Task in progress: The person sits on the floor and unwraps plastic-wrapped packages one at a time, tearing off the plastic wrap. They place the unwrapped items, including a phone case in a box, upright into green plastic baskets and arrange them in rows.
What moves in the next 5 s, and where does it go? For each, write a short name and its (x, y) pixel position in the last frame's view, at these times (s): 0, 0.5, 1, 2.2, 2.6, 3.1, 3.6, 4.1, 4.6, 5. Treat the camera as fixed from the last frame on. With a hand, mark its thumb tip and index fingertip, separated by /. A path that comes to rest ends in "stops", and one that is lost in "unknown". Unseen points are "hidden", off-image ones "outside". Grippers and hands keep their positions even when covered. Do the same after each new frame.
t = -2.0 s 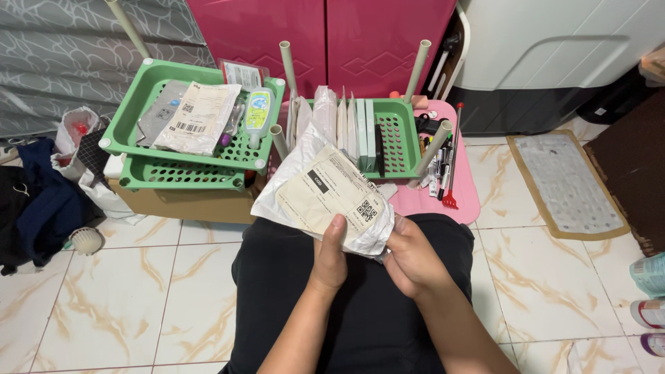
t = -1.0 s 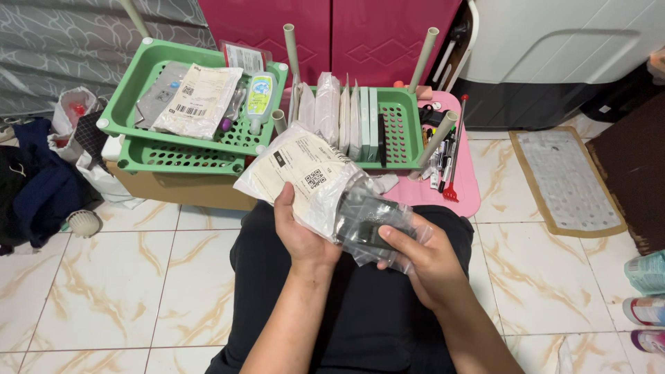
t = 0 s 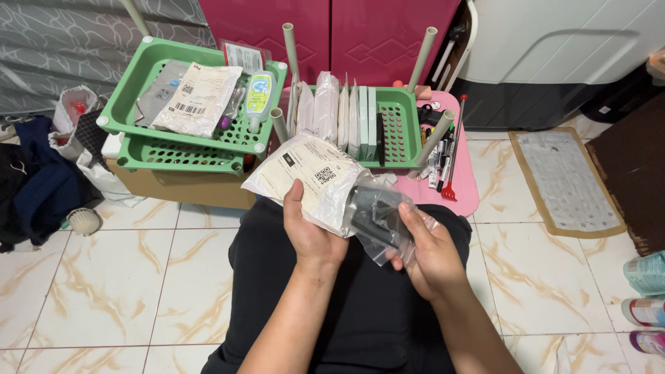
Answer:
small white mailer with COD shipping label: (308, 180) (309, 182) (310, 184) (331, 174) (329, 170) (327, 175) (317, 180) (312, 180) (312, 179) (318, 179)
clear plastic bag of black parts: (384, 219) (385, 220) (388, 222) (361, 248) (365, 246) (374, 230) (389, 211) (387, 214) (390, 218) (394, 217)
left hand: (295, 182)/(318, 154) (297, 183)/(320, 157) (296, 184)/(319, 157) (298, 183)/(333, 158) (296, 182)/(332, 157) (293, 180)/(334, 147) (294, 179)/(327, 150) (294, 180)/(324, 152) (298, 176)/(325, 151) (305, 177)/(331, 152)
right hand: (406, 205)/(383, 212) (407, 205)/(385, 214) (405, 207)/(384, 211) (380, 261)/(367, 247) (387, 260)/(372, 249) (396, 244)/(395, 220) (403, 212)/(401, 213) (410, 212)/(399, 211) (411, 213)/(399, 214) (417, 210)/(403, 211)

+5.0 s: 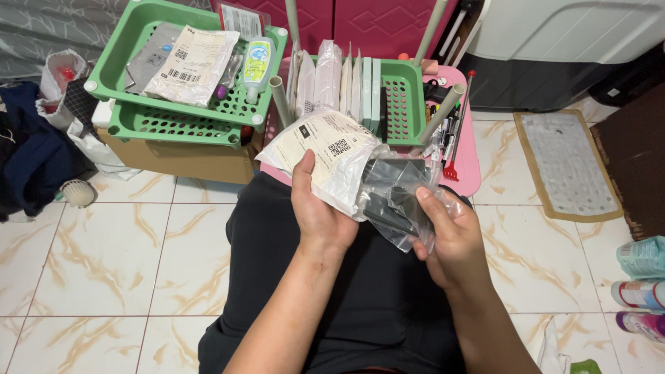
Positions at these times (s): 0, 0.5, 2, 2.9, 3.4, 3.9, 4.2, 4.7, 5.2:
small white mailer with COD shipping label: (321, 156) (322, 156) (335, 167) (348, 166) (353, 156) (356, 174) (369, 184) (403, 183) (434, 217)
clear plastic bag of black parts: (400, 197) (401, 190) (382, 193) (376, 201) (393, 189) (373, 182) (372, 185) hidden hidden
left hand: (307, 153)/(335, 127) (308, 155)/(334, 131) (331, 166)/(353, 149) (328, 165)/(362, 148) (345, 165)/(370, 146) (339, 171)/(369, 149) (342, 171)/(379, 167) (382, 189)/(380, 162) (414, 217)/(402, 208)
right hand: (425, 191)/(410, 191) (416, 191)/(427, 170) (381, 186)/(377, 169) (398, 188)/(387, 175) (386, 197)/(395, 171) (422, 194)/(404, 175) (407, 201)/(386, 188) (442, 185)/(427, 172) (469, 228)/(468, 209)

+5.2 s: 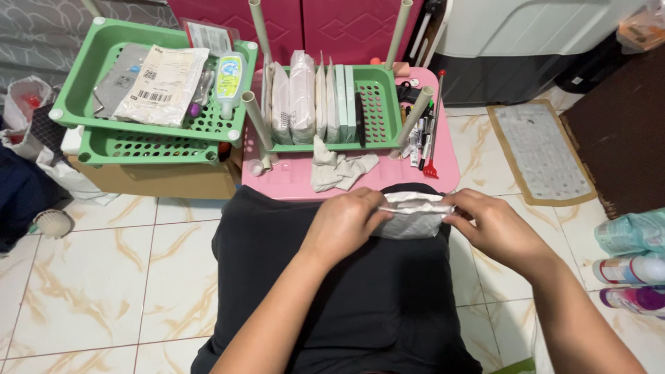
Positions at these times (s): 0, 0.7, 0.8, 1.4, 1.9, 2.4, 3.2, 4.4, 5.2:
small white mailer with COD shipping label: (412, 214) (387, 197) (389, 198) (393, 235) (386, 237) (372, 240) (371, 226) (290, 182) (361, 196)
left hand: (392, 216)/(380, 207) (359, 201)/(360, 189) (358, 204)/(361, 193) (387, 241)/(381, 229) (377, 231)/(364, 230) (349, 225)/(348, 212) (358, 222)/(349, 211) (273, 172)/(269, 174) (288, 304)/(288, 284)
right hand: (446, 222)/(445, 204) (419, 211)/(413, 198) (420, 212)/(418, 204) (413, 255)/(425, 242) (405, 236)/(408, 233) (383, 256)/(382, 232) (383, 226)/(388, 219) (418, 233)/(420, 227) (375, 172)/(376, 162)

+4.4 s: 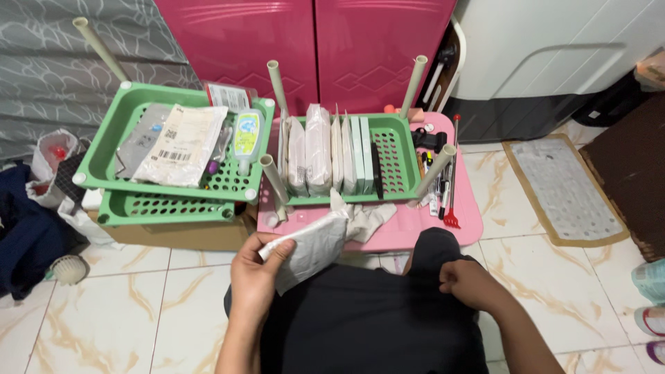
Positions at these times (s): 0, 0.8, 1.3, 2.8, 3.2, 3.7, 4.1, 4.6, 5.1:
small white mailer with COD shipping label: (309, 249) (382, 260) (393, 262) (388, 233) (368, 219) (391, 158) (368, 129) (330, 149) (320, 183)
left hand: (291, 241)/(287, 242) (306, 371)/(306, 347) (314, 362)/(310, 350) (352, 209)/(344, 187) (347, 184)/(346, 183) (341, 178)/(335, 162) (325, 146)/(323, 135) (316, 143)/(317, 141) (299, 175)/(301, 171)
right hand: (443, 290)/(445, 283) (396, 235)/(397, 223) (406, 237)/(408, 225) (404, 201)/(404, 195) (380, 212)/(378, 192) (400, 149)/(404, 135) (365, 112)/(371, 91) (336, 177)/(329, 135) (373, 159)/(376, 164)

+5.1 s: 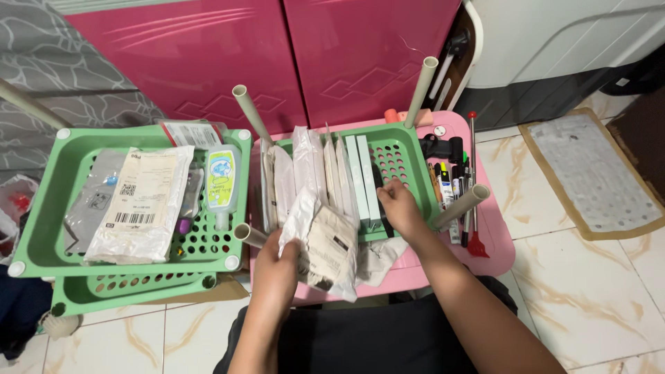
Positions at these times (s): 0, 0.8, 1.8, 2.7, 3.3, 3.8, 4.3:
small white mailer with COD shipping label: (320, 245) (309, 249) (337, 200) (334, 195) (338, 181) (392, 166) (386, 198)
left hand: (293, 242)/(295, 230) (288, 240)/(288, 225) (338, 153)/(334, 148) (328, 166)/(329, 155) (324, 141)/(326, 133) (385, 135)/(388, 131) (378, 172)/(381, 167)
right hand: (379, 189)/(383, 192) (329, 201)/(363, 156) (348, 201)/(375, 148) (346, 200)/(380, 160) (376, 177)/(371, 173) (374, 212)/(374, 193) (385, 222)/(399, 198)

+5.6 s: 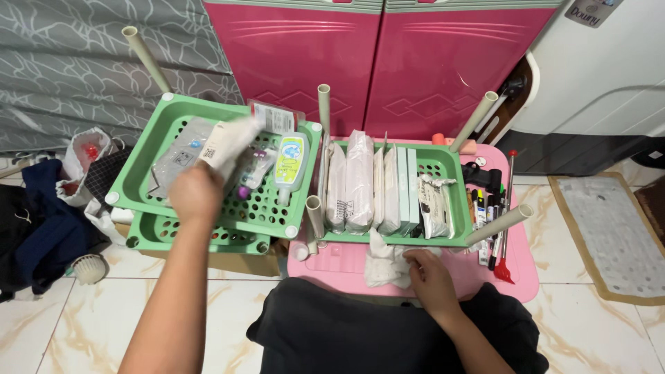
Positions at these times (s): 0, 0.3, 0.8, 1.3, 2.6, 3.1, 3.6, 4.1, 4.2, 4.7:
long white mailer with barcode label and orange logo: (226, 149) (249, 155) (400, 274) (413, 250) (447, 289) (423, 291) (430, 310) (439, 335) (440, 335) (429, 339)
left hand: (211, 170)/(204, 172) (229, 164)/(230, 161) (356, 233)/(400, 229) (389, 247)/(409, 235) (414, 284)/(438, 262) (398, 287)/(420, 261) (362, 280)/(409, 261) (377, 275)/(404, 259) (375, 275)/(406, 262) (389, 269)/(411, 263)
right hand: (412, 265)/(406, 254) (395, 257)/(387, 248) (441, 271)/(418, 268) (487, 361)/(501, 321) outside/(507, 351) (479, 372)/(493, 342) outside/(491, 366) outside outside outside

